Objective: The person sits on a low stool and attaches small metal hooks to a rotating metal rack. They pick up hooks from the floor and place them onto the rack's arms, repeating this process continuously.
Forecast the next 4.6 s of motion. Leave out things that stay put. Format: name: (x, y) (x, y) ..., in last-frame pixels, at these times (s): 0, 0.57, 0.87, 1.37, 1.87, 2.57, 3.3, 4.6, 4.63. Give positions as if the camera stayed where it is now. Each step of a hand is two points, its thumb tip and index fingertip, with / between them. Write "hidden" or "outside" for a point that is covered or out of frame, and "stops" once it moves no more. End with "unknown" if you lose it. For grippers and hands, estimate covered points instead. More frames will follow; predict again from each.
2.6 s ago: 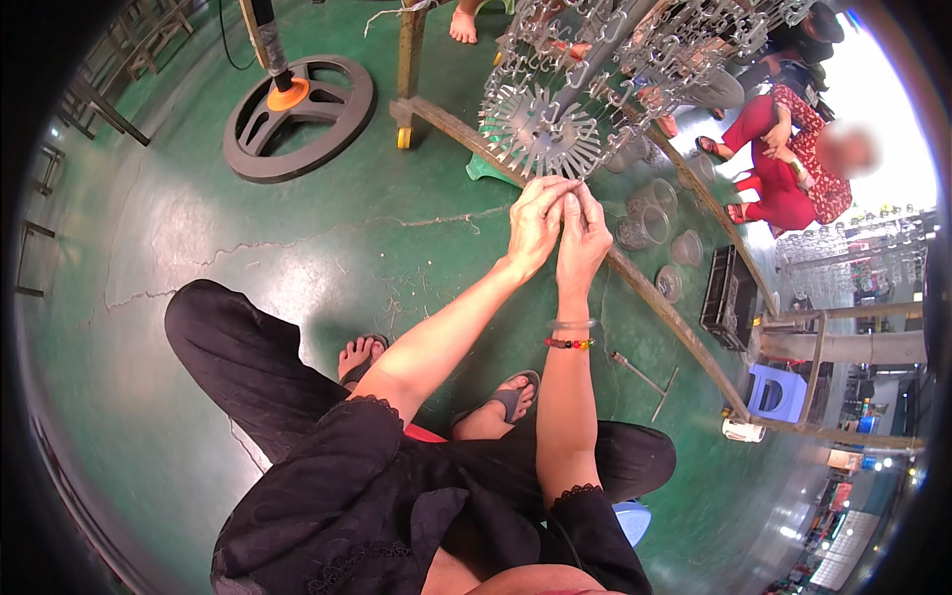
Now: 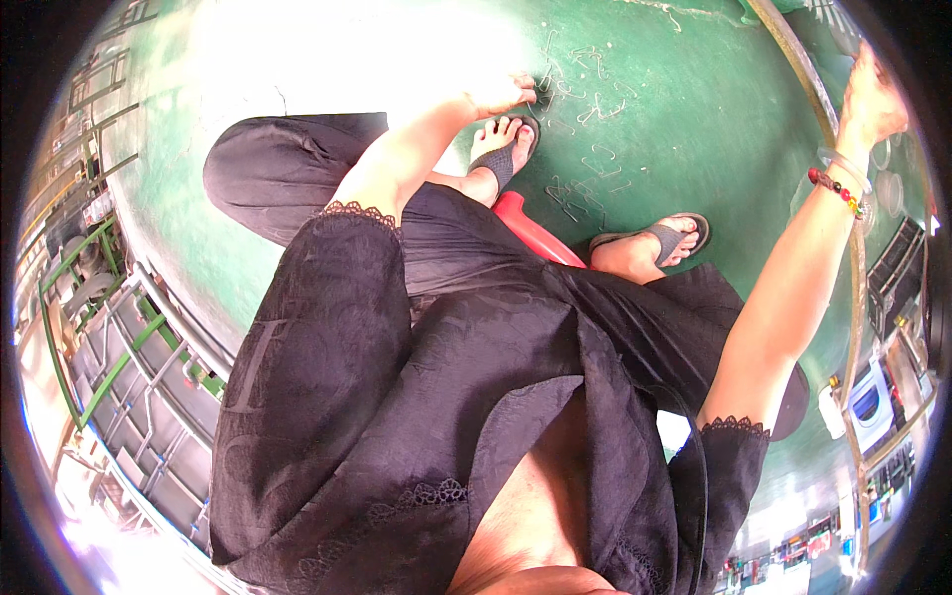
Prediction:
left hand: (519, 103)/(530, 99) (565, 130)/(570, 128) (469, 42)/(468, 39) (545, 41)/(533, 38) (545, 40)/(544, 34) (593, 52)/(588, 50) (817, 58)/(815, 57) outside outside

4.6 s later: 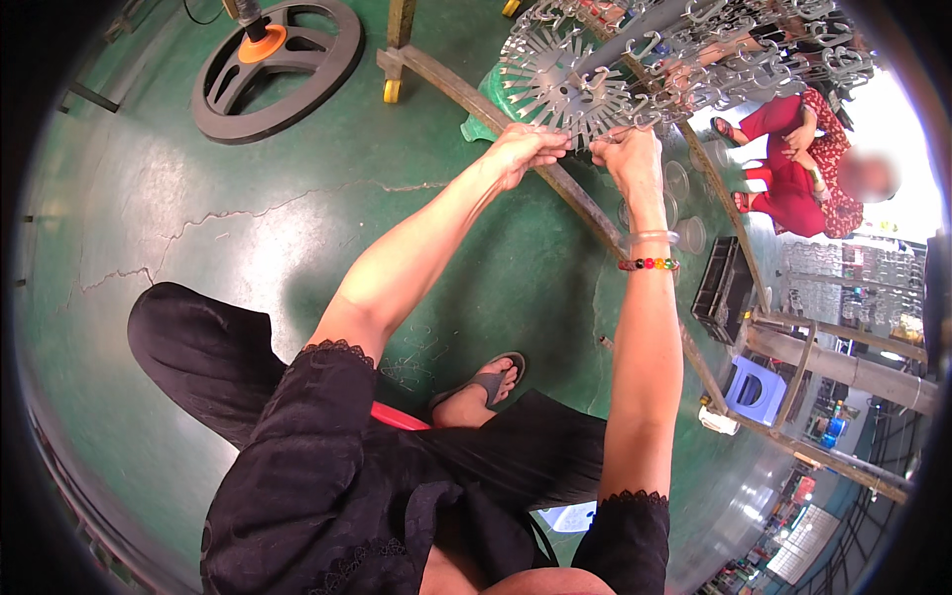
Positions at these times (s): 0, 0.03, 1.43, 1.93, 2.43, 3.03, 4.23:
rotating metal rack with spoked disc: (565, 82) (565, 82) (538, 82) (528, 82) (538, 87) (563, 104) (583, 141)
small metal hook: (598, 141) (599, 141) (600, 146) (584, 124) hidden hidden hidden
left hand: (565, 136)/(566, 138) (564, 136)/(566, 137) (528, 131)/(532, 106) (510, 132)/(513, 102) (494, 123)/(515, 101) (502, 131)/(511, 127) (574, 173)/(577, 160)
right hand: (596, 143)/(602, 144) (596, 143)/(603, 143) (589, 165)/(599, 149) (583, 130)/(592, 125) (564, 130)/(569, 135) (547, 141)/(551, 152) (612, 171)/(607, 158)

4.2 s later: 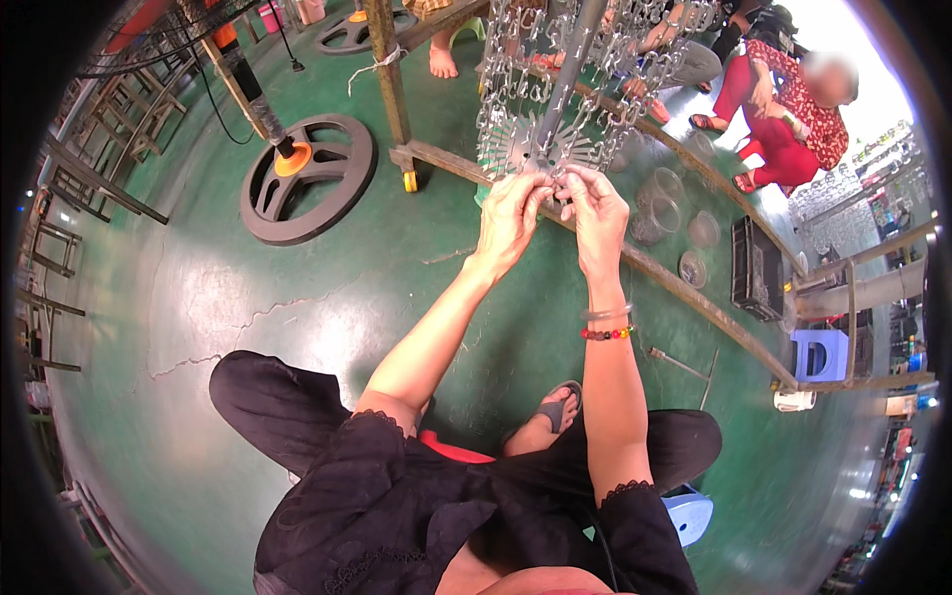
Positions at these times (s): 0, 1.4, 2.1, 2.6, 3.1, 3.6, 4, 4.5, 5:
small metal hook: (556, 181) (597, 265) (586, 270) (584, 260) (564, 266) (545, 253) (539, 229) (602, 151) (564, 131)
left hand: (547, 192)/(545, 181) (481, 421)/(478, 417) (418, 294)/(417, 292) (432, 317)/(429, 313) (428, 304)/(424, 302) (465, 260)/(465, 258) (532, 233)/(530, 228) (533, 206)/(527, 203) (506, 206)/(501, 199)
right hand: (570, 178)/(564, 170) (596, 272)/(605, 266) (593, 279)/(600, 268) (587, 269)/(597, 256) (568, 275)/(580, 256) (550, 265)/(566, 244) (540, 250)/(561, 227) (600, 172)/(596, 154) (572, 140)/(564, 131)

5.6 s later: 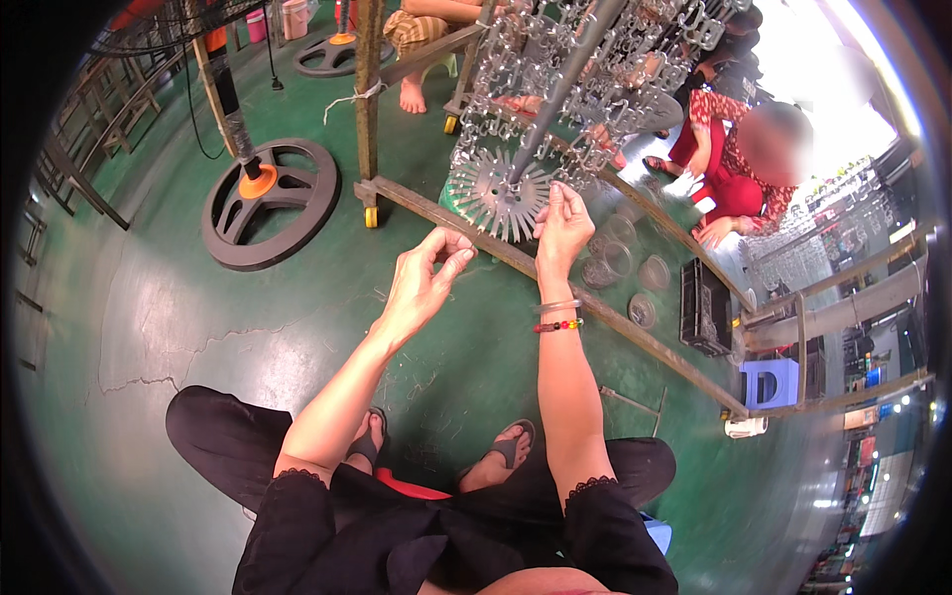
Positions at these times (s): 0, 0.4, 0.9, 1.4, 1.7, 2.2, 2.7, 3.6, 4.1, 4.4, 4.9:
left hand: (467, 256)/(463, 248) (531, 229)/(526, 220) (524, 253)/(520, 242) (525, 255)/(524, 245) (508, 253)/(515, 229) (384, 281)/(393, 266) (340, 324)/(340, 320) (358, 349)/(350, 346) (340, 344)/(335, 341) (348, 354)/(349, 348) (376, 381)/(369, 378)
right hand: (555, 190)/(551, 188) (551, 213)/(546, 214) (551, 260)/(550, 248) (530, 266)/(534, 249) (524, 236)/(526, 232) (515, 220)/(516, 224) (537, 228)/(541, 228) stops

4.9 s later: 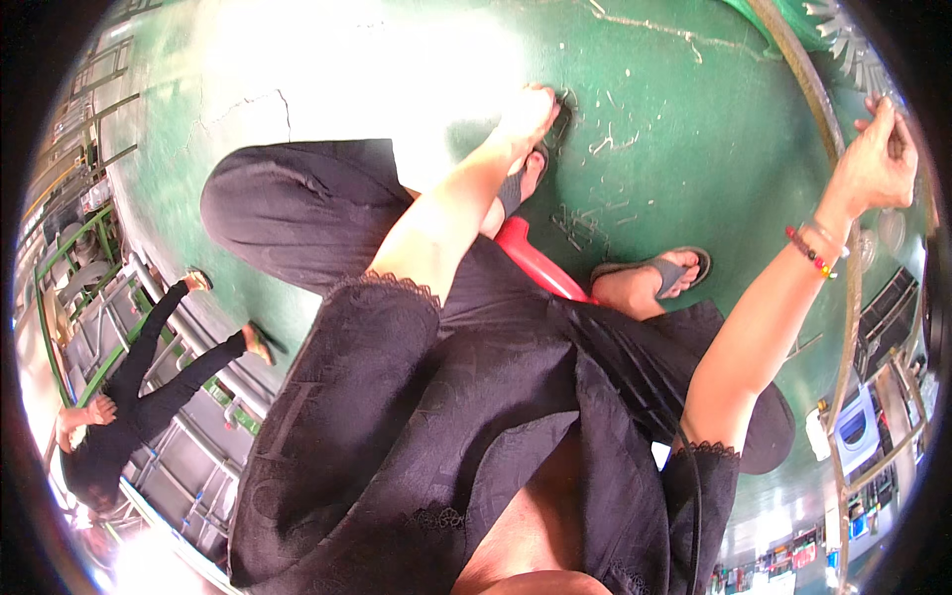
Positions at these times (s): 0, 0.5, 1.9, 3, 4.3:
left hand: (558, 110)/(549, 104) (728, 41)/(730, 38) (814, 64)/(813, 57) (824, 47)/(825, 53) (822, 48)/(823, 54)
right hand: (878, 97)/(877, 101) (884, 109)/(881, 104) (862, 99)/(862, 102) (853, 75)/(860, 81) (851, 68)/(853, 73)

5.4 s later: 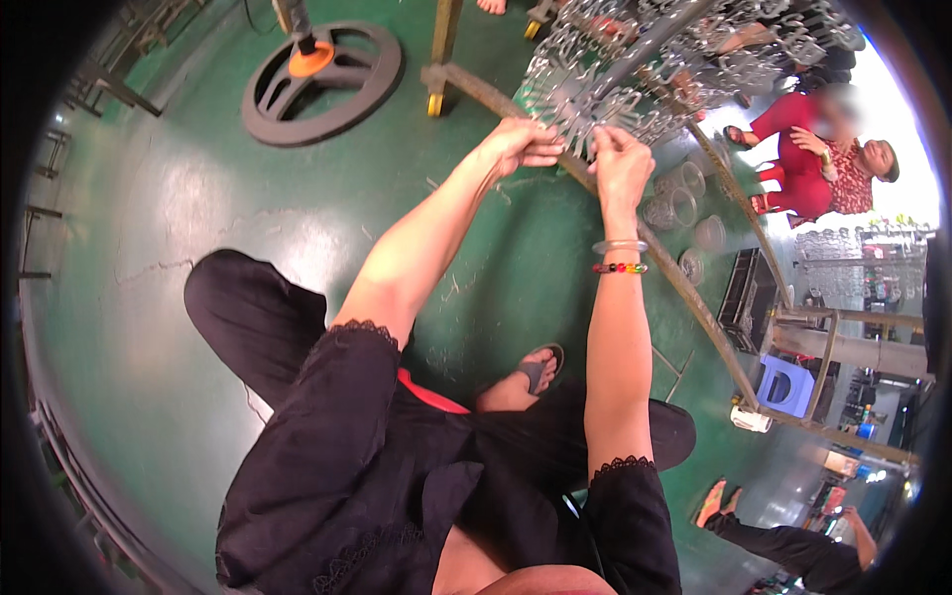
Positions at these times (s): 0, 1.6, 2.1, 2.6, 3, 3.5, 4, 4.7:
left hand: (555, 129)/(557, 131) (455, 299)/(446, 290) (452, 282)/(450, 274) (459, 291)/(458, 287) (603, 163)/(599, 153) (620, 171)/(618, 161) (629, 186)/(631, 178) (602, 249)/(602, 243)

